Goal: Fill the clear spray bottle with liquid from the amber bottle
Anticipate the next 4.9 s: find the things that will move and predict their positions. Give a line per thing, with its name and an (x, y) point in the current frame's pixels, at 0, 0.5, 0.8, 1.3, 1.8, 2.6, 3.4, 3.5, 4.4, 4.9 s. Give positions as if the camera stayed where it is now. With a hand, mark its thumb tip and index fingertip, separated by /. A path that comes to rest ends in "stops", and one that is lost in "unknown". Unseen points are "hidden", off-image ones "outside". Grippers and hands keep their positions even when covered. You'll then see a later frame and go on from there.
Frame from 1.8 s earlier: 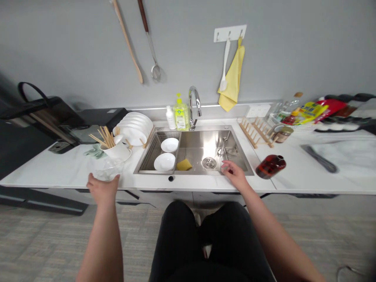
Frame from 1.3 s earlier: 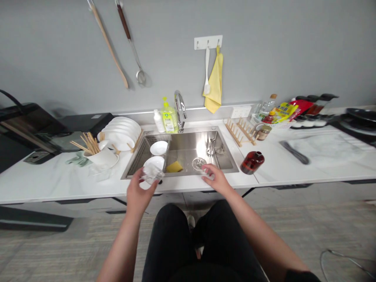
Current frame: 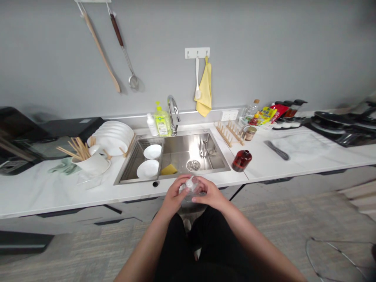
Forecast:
clear plastic bottle: (193, 188) (193, 198) (193, 198) (193, 199) (194, 199) (193, 199) (189, 195) (188, 195) (201, 173) (202, 175)
white spray pump head: (190, 183) (187, 195) (187, 195) (186, 197) (187, 197) (185, 196) (166, 188) (166, 188) (98, 186) (107, 187)
left hand: (189, 188)/(191, 182) (191, 200)/(189, 195) (191, 200)/(187, 182) (189, 200)/(195, 188) (192, 200)/(192, 192) (186, 198)/(189, 187) (168, 189)/(166, 178) (168, 190)/(166, 179) (107, 184)/(103, 187) (113, 183)/(107, 183)
right hand: (191, 201)/(190, 181) (190, 213)/(188, 190) (190, 212)/(190, 191) (190, 212)/(190, 191) (190, 212)/(189, 191) (189, 212)/(189, 190) (187, 204)/(188, 187) (187, 204)/(188, 187) (200, 180)/(203, 169) (201, 182)/(203, 170)

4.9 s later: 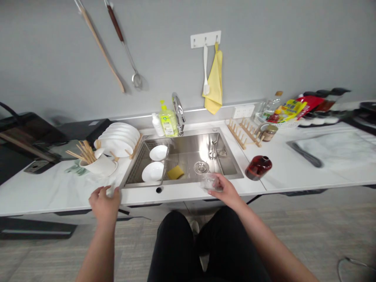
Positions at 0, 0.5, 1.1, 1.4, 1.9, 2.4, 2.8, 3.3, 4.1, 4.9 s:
clear plastic bottle: (209, 183) (212, 184) (244, 201) (276, 207) (272, 205) (207, 162) (206, 160) (203, 163) stops
amber bottle: (258, 168) (258, 168) (258, 168) (259, 167) (238, 165) (182, 158) (182, 159) (183, 161) stops
small black cap: (159, 190) (159, 190) (159, 190) (159, 190) (159, 190) (148, 192) (138, 194) (115, 205) hidden hidden
left hand: (117, 187)/(111, 186) (187, 181)/(187, 173) (205, 180)/(203, 168) (258, 178)/(243, 153) (246, 175)/(233, 156) (188, 164)/(178, 152) (187, 165)/(178, 153) (188, 167)/(181, 154) (189, 168)/(186, 155) (186, 167)/(187, 154)
right hand: (208, 190)/(211, 176) (209, 193)/(212, 178) (243, 211)/(246, 192) (272, 218)/(275, 198) (270, 218)/(272, 198) (205, 169)/(208, 158) (202, 166)/(207, 158) (201, 168)/(204, 160) (200, 171)/(201, 157) (200, 171)/(201, 157)

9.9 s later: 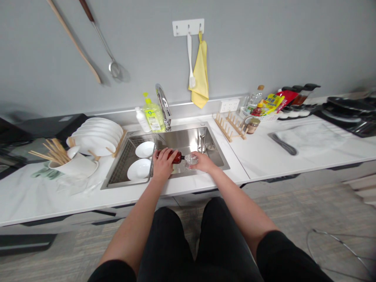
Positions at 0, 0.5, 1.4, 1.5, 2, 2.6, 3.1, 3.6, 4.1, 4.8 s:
clear plastic bottle: (191, 160) (191, 160) (191, 160) (191, 160) (191, 160) (191, 160) (191, 160) (192, 160) (193, 159) (209, 155)
left hand: (170, 161)/(177, 151) (171, 161)/(178, 151) (171, 161)/(178, 152) (171, 161)/(178, 152) (171, 161)/(178, 152) (171, 162)/(178, 152) (171, 162)/(178, 152) (171, 161)/(178, 152) (174, 162)/(175, 150) (179, 163)/(172, 151)
right hand: (189, 168)/(189, 157) (189, 168)/(189, 156) (189, 168)/(189, 157) (189, 168)/(189, 157) (189, 169)/(189, 157) (189, 168)/(189, 157) (189, 168)/(189, 157) (189, 168)/(189, 157) (188, 167)/(189, 155) (204, 162)/(210, 151)

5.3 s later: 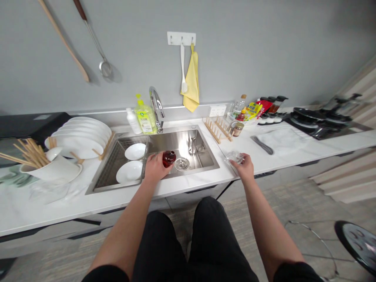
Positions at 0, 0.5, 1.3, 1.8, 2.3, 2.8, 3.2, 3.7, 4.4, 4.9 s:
white spray pump head: hidden hidden hidden hidden hidden hidden hidden (125, 187) (193, 173) (217, 162)
amber bottle: (168, 159) (166, 158) (46, 207) (26, 212) (6, 216) stops
left hand: (172, 164)/(165, 152) (171, 163)/(164, 152) (61, 204)/(20, 205) unknown
right hand: (230, 160)/(240, 156) (232, 157)/(250, 152) (168, 181)/(167, 177) (144, 188)/(145, 183) (144, 187)/(147, 184) (145, 186)/(147, 183) (145, 186)/(147, 183) (149, 180)/(149, 174) (191, 177)/(191, 166) (232, 160)/(240, 150)

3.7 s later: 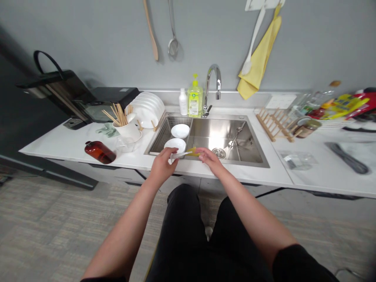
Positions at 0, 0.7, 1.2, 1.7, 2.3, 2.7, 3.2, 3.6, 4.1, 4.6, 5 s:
clear plastic bottle: (298, 161) (298, 161) (299, 164) (284, 156) (283, 156) (283, 159) stops
white spray pump head: (176, 156) (246, 162) (276, 159) (297, 141) (313, 136) (308, 151) (308, 151) (309, 152) (304, 152) stops
left hand: (176, 159)/(178, 151) (244, 166)/(250, 157) (279, 160)/(272, 155) (298, 141)/(299, 136) (315, 139)/(317, 135) (307, 152)/(309, 151) (303, 154)/(307, 155) (306, 156)/(313, 149) (301, 158)/(318, 148) (299, 159)/(309, 145) (302, 159)/(309, 147)
right hand: (197, 156)/(195, 151) (242, 166)/(243, 155) (299, 162)/(314, 153) (289, 159)/(304, 151) stops

